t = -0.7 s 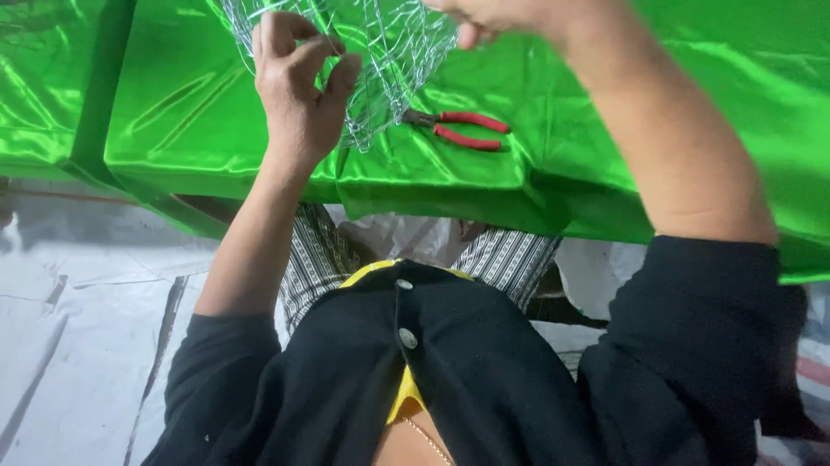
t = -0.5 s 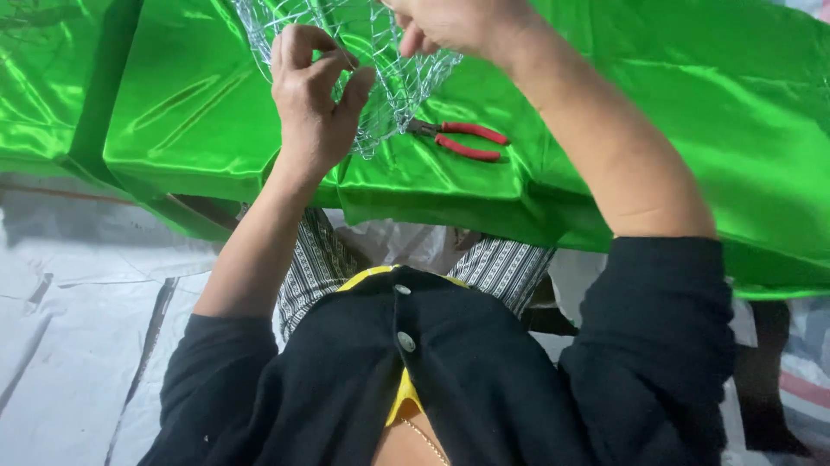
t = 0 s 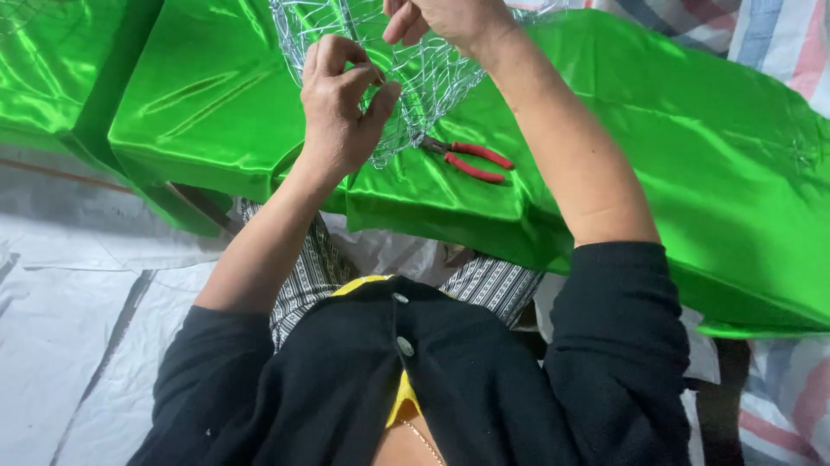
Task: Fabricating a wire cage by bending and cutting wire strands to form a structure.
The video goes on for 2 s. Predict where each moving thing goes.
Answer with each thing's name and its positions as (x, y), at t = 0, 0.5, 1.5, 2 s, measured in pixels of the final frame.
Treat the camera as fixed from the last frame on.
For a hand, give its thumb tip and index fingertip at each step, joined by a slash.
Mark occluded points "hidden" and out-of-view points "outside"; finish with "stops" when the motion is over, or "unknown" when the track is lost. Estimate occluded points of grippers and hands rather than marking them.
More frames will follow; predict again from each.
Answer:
right hand: outside/(389, 11) (400, 6)/(403, 11) (419, 17)/(436, 36) (415, 73)/(424, 84)

